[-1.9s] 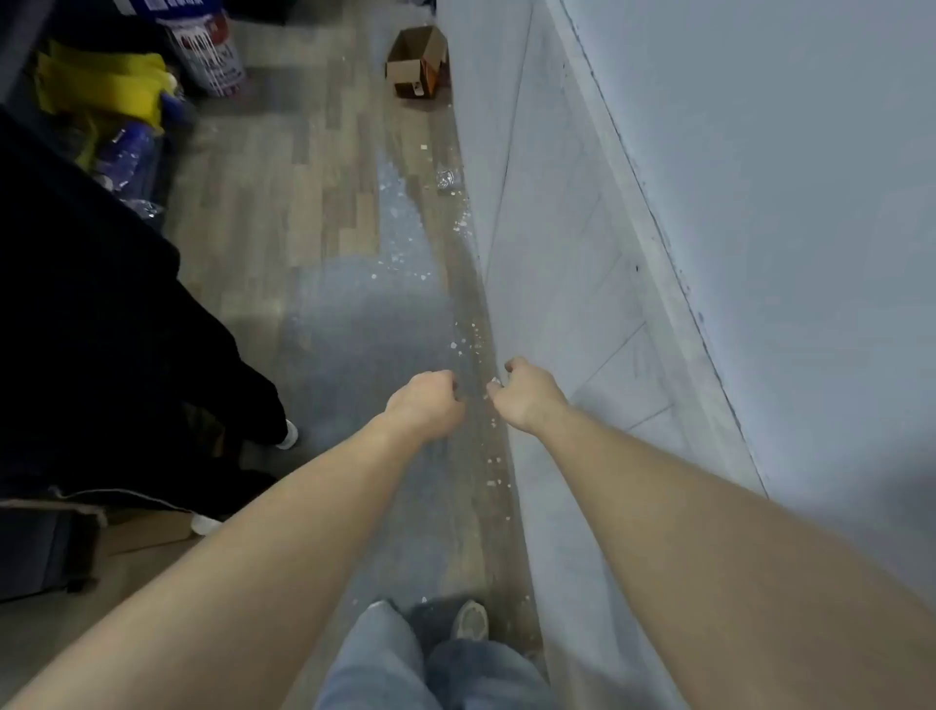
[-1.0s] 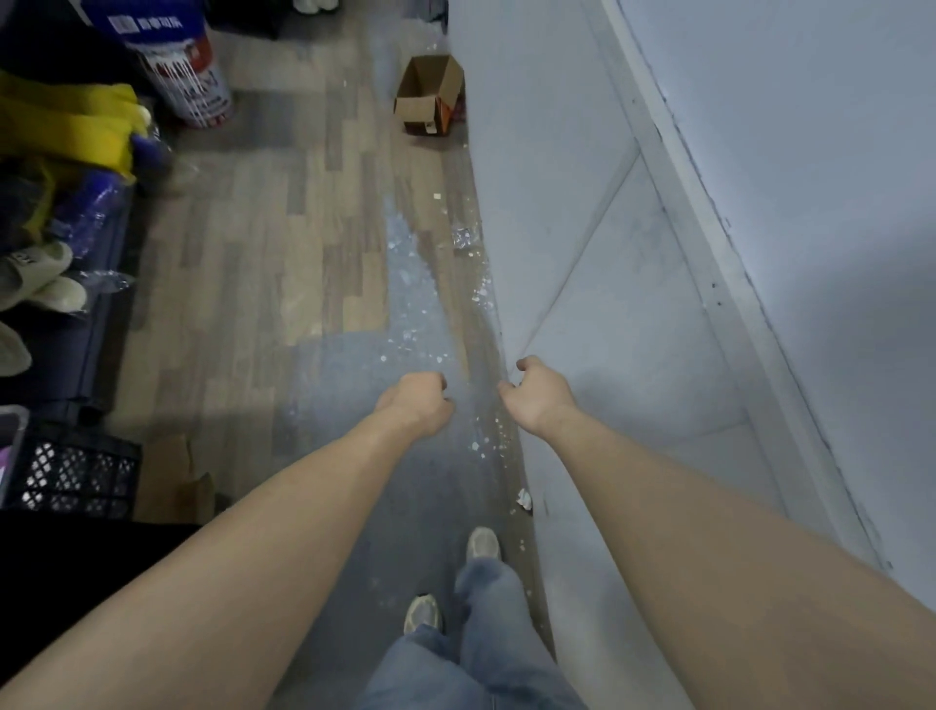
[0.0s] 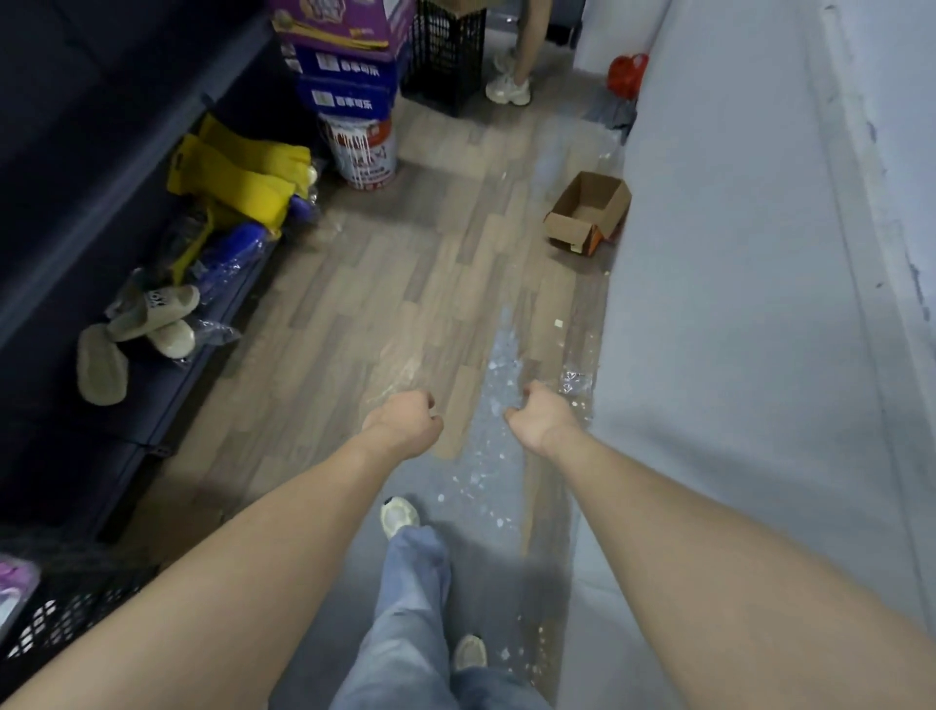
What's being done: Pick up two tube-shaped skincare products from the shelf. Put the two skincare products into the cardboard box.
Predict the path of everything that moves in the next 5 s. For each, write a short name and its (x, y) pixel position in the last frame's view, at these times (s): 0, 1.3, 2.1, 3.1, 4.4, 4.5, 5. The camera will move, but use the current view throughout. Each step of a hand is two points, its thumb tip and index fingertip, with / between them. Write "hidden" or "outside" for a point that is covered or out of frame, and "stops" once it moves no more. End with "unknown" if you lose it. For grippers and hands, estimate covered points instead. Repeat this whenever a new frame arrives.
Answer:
peach and yellow skincare tube: hidden hidden hidden hidden outside outside (292, 76)
white tube with green cow label: hidden hidden hidden hidden outside outside (360, 93)
left hand: (434, 413)/(425, 399) outside outside unknown
right hand: (507, 408)/(521, 397) (58, 149)/(59, 140) outside unknown

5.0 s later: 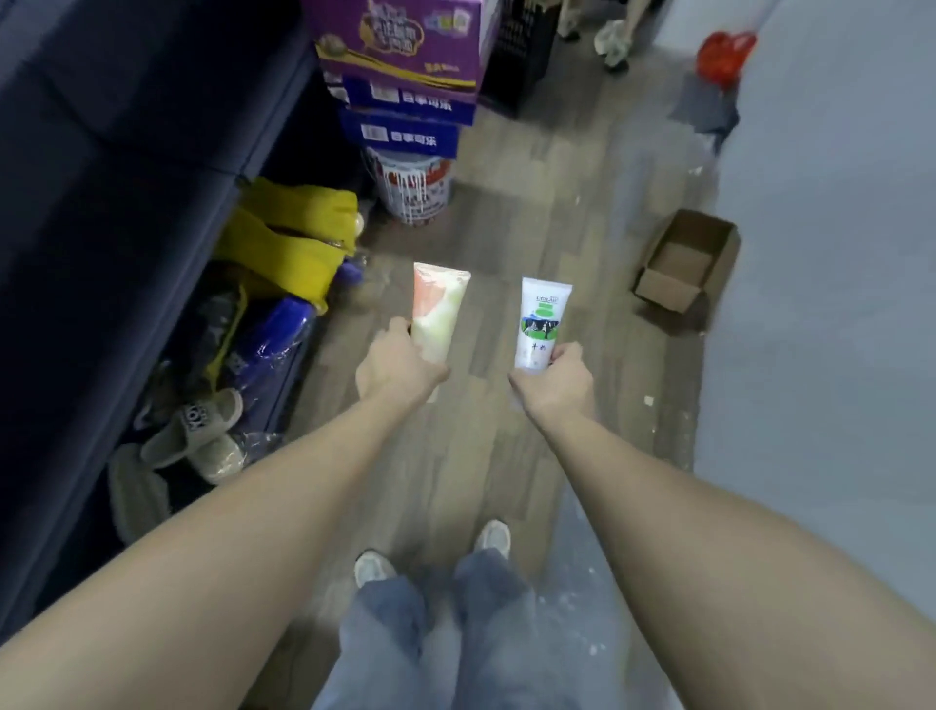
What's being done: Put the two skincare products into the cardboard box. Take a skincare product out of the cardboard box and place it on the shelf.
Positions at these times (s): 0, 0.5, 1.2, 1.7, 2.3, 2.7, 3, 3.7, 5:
peach and yellow skincare tube: (436, 313) (564, 326) (618, 173) (637, 62) outside outside outside outside outside
white tube with green cow label: (538, 328) (650, 353) (698, 215) (712, 99) (688, 20) outside outside outside outside
left hand: (449, 368)/(414, 339) (558, 369)/(521, 342) (600, 225)/(573, 208) (620, 123)/(592, 108) (617, 60)/(589, 50) (603, 9)/(578, 3) outside outside outside
right hand: (518, 370)/(546, 360) (619, 387)/(642, 379) (669, 252)/(686, 253) (686, 139)/(703, 139) (669, 63)/(680, 65) (653, 12)/(664, 14) outside outside outside

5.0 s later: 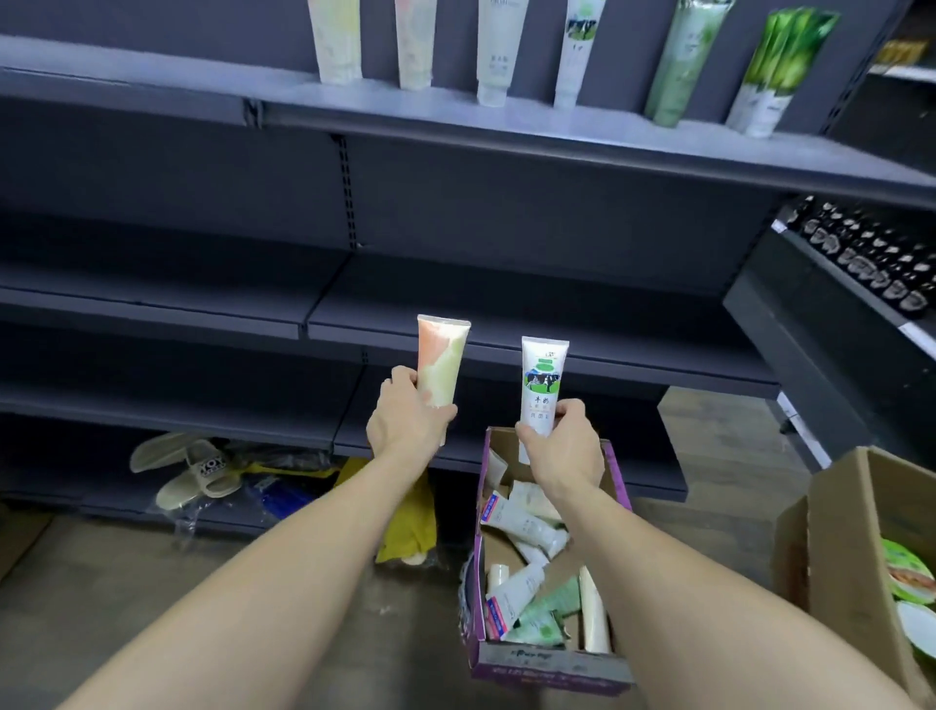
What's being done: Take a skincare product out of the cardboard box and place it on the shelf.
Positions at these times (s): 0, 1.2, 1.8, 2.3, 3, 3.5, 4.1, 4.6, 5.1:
peach and yellow skincare tube: (440, 363) (492, 3) outside (475, 2) (473, 2) outside outside outside (313, 0)
white tube with green cow label: (541, 389) (639, 45) (593, 23) (581, 36) (581, 37) (578, 47) stops
left hand: (452, 404)/(417, 380) (501, 68)/(458, 30) (489, 33)/(450, 7) (483, 47)/(451, 21) (484, 47)/(449, 23) (459, 50)/(423, 23) (385, 44)/(348, 20) (338, 35)/(316, 24) (326, 41)/(297, 28)
right hand: (521, 419)/(551, 412) (609, 95)/(653, 83) (572, 67)/(604, 59) (564, 75)/(591, 66) (557, 76)/(595, 73) (516, 62)/(544, 59) (412, 57)/(433, 57) (391, 57)/(407, 53) (373, 52)/(387, 48)

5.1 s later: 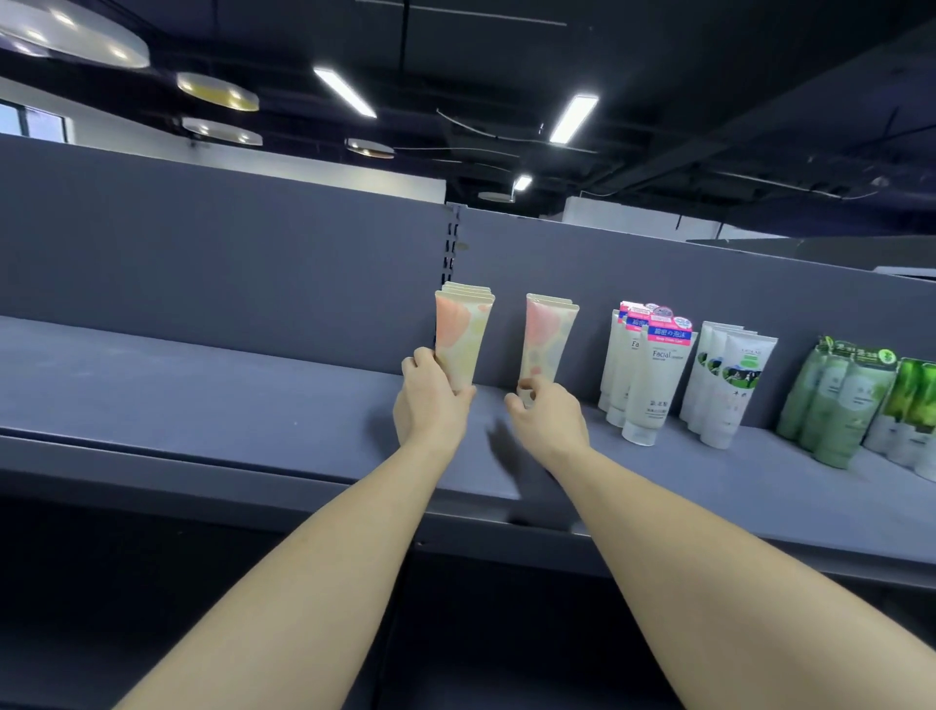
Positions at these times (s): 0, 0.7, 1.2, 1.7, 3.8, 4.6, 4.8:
left hand: (470, 383)/(436, 368) (473, 396)/(438, 371) (671, 533)/(651, 527) outside outside outside outside
right hand: (518, 391)/(524, 378) (536, 405)/(542, 392) (718, 531)/(721, 494) outside outside outside outside

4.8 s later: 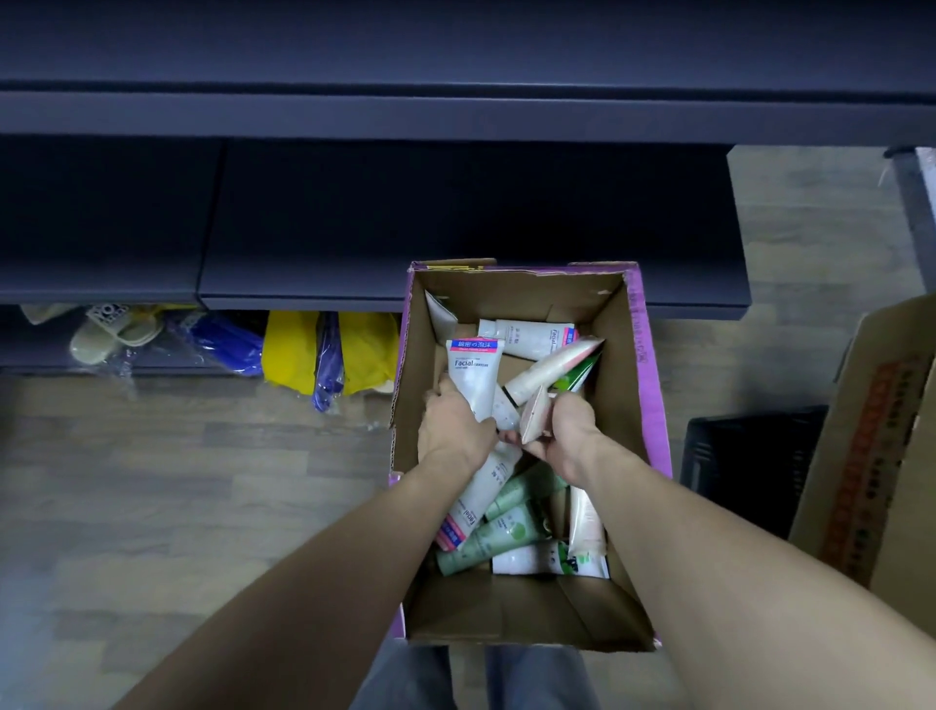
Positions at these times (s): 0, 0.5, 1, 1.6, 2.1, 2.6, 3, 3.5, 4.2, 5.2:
white facial wash tube with blue and pink label: (474, 378) (470, 381) (453, 386) (463, 376) (489, 369) (486, 245) outside hidden hidden hidden
pink and white patterned tube: (535, 416) (531, 368) (490, 347) (518, 361) (545, 371) (606, 271) outside hidden hidden hidden
left hand: (490, 420)/(453, 381) (486, 421)/(451, 385) (476, 417)/(428, 388) (483, 411)/(439, 381) (504, 408)/(467, 369) (515, 329)/(438, 283) (553, 0)/outside unknown
right hand: (544, 406)/(521, 400) (518, 396)/(531, 401) (476, 367)/(482, 383) (513, 373)/(522, 366) (517, 404)/(561, 391) (587, 331)/(624, 290) outside unknown

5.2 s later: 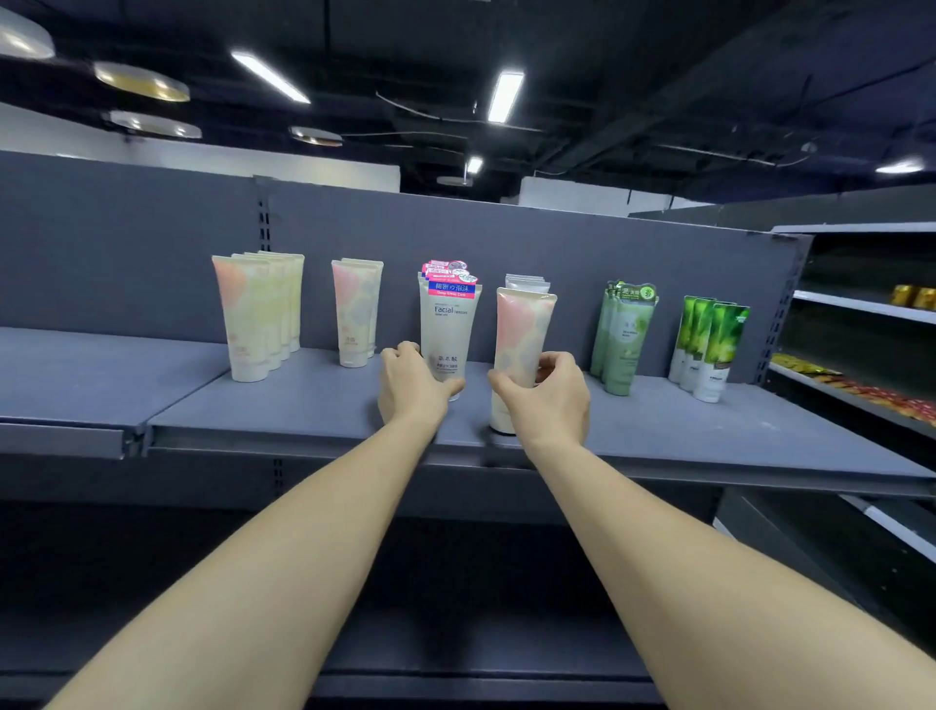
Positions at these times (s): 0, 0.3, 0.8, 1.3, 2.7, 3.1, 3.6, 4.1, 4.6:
pink and white patterned tube: (518, 351) (505, 356) (384, 335) (347, 319) (352, 322) (352, 322) (352, 322) hidden hidden
left hand: (462, 377)/(417, 353) (409, 391)/(392, 378) (312, 379)/(310, 367) (301, 354)/(309, 350) (327, 398)/(337, 393) (440, 583)/(417, 535) outside outside outside
right hand: (494, 368)/(532, 364) (484, 378)/(523, 372) (351, 359)/(388, 353) (309, 341)/(353, 334) (392, 380)/(419, 380) (512, 577)/(560, 552) outside outside outside

